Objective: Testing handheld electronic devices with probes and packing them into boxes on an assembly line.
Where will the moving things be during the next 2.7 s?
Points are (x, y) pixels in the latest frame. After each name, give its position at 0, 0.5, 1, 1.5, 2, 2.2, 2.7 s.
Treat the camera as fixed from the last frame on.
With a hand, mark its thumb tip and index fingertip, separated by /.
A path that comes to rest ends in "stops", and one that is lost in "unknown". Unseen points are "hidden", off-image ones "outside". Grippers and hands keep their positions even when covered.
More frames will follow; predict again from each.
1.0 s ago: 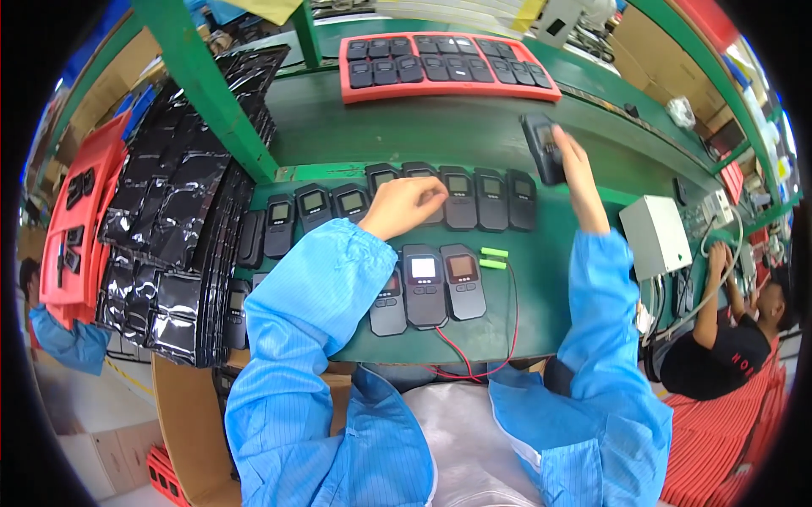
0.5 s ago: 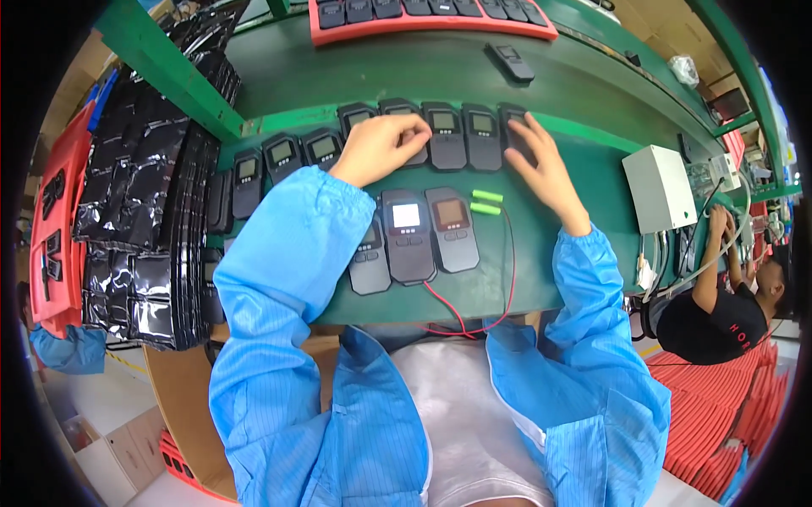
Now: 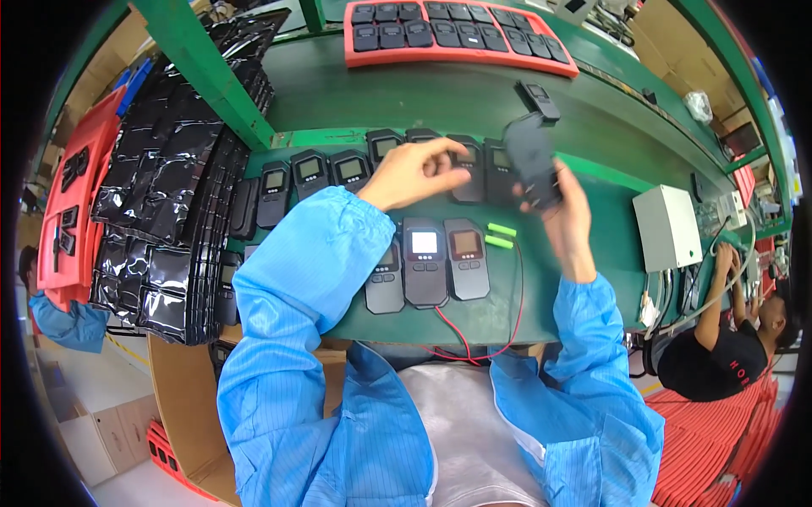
black handheld device: (533, 161) (452, 151) (451, 152) (453, 161) stops
green battery-shaped probe pair with wires: (500, 236) (500, 236) (508, 239) (531, 156) (501, 152) (490, 159) hidden
left hand: (458, 174)/(461, 160) (439, 135)/(445, 134) (438, 132)/(445, 130) (447, 141)/(452, 137) (454, 150)/(455, 145) (449, 146)/(450, 143) (442, 146)/(442, 138)
right hand: (565, 173)/(550, 153) (513, 229)/(515, 211) (515, 231)/(521, 217) (527, 163)/(532, 143) (503, 164)/(506, 134) (489, 171)/(489, 135) (474, 192)/(470, 146)

